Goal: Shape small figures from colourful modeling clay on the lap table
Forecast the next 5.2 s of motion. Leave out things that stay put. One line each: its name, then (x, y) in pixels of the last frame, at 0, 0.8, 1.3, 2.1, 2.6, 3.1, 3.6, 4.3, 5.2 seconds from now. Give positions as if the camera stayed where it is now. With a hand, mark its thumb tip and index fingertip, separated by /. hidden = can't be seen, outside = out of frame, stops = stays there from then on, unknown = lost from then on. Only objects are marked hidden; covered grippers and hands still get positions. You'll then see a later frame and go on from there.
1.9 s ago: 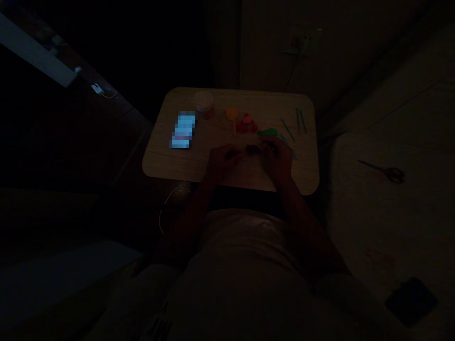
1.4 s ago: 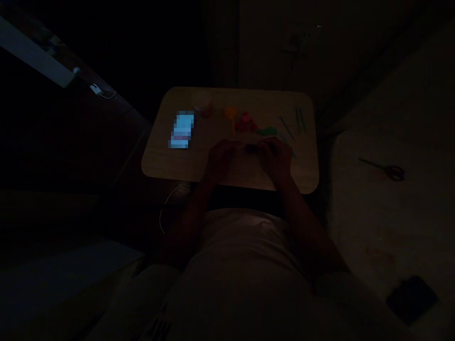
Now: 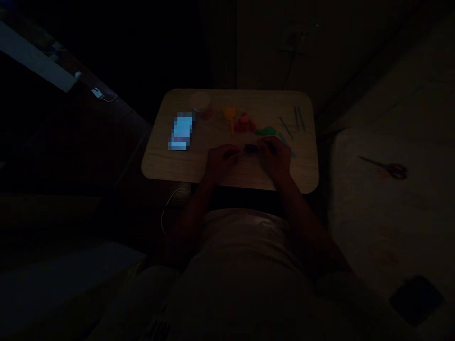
left hand: (240, 154)/(240, 151) (241, 155)/(240, 152) (236, 149)/(240, 148) (235, 147)/(239, 150) (241, 154)/(240, 153) (236, 148)/(241, 144) (240, 153)/(235, 159) (240, 154)/(239, 152) (240, 156)/(241, 153)

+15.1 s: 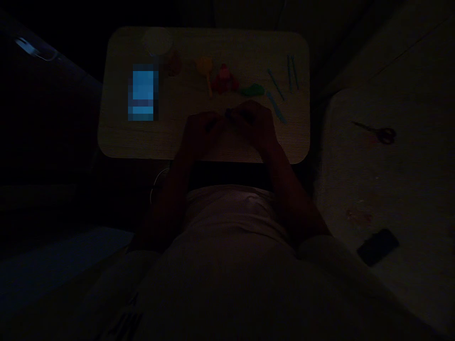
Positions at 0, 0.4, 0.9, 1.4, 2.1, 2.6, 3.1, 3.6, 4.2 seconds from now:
right hand: (229, 113)/(232, 117) (229, 115)/(231, 117) (229, 114)/(231, 118) (224, 123)/(230, 120) stops

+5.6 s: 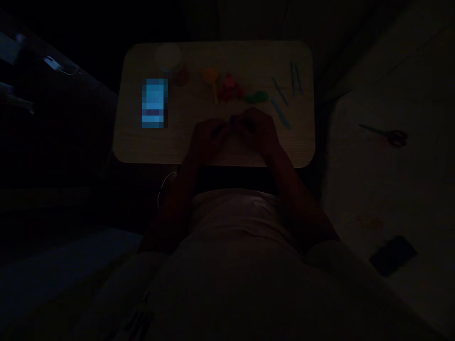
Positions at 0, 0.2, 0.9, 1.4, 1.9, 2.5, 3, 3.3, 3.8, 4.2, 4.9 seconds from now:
left hand: (230, 129)/(230, 131) (229, 130)/(230, 128) (226, 127)/(231, 124) (233, 135)/(226, 132) (227, 123)/(228, 123) (227, 129)/(230, 127) (216, 115)/(222, 118) (222, 124)/(228, 115) (232, 124)/(234, 114) (240, 123)/(242, 121) (230, 117)/(226, 114)
right hand: (233, 124)/(236, 125) (234, 125)/(235, 125) (238, 118)/(237, 119) (247, 111)/(241, 110) (243, 112)/(245, 112) (237, 123)/(245, 122) (236, 118)/(243, 111) (223, 130)/(224, 114) (262, 103)/(263, 101) (259, 106)/(257, 103) (240, 119)/(241, 114)

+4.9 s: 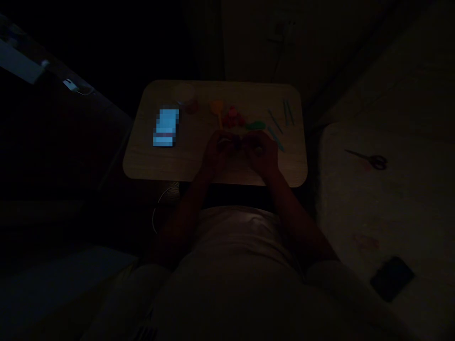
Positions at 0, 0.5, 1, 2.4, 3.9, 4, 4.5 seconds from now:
dark purple clay piece: (237, 142) (237, 143) (236, 142) (220, 140) stops
green clay piece: (255, 125) (255, 125) (255, 125) (247, 129) (241, 148) stops
left hand: (234, 142)/(231, 139) (235, 143)/(232, 139) (238, 148)/(234, 138) (223, 146)/(226, 132) (239, 155)/(240, 150) (239, 154)/(240, 152) (239, 151)/(231, 165)
right hand: (243, 144)/(244, 140) (244, 142)/(243, 141) (238, 146)/(242, 145) (249, 134)/(248, 128) (238, 152)/(235, 148) (238, 150)/(235, 148) (238, 147)/(242, 156)

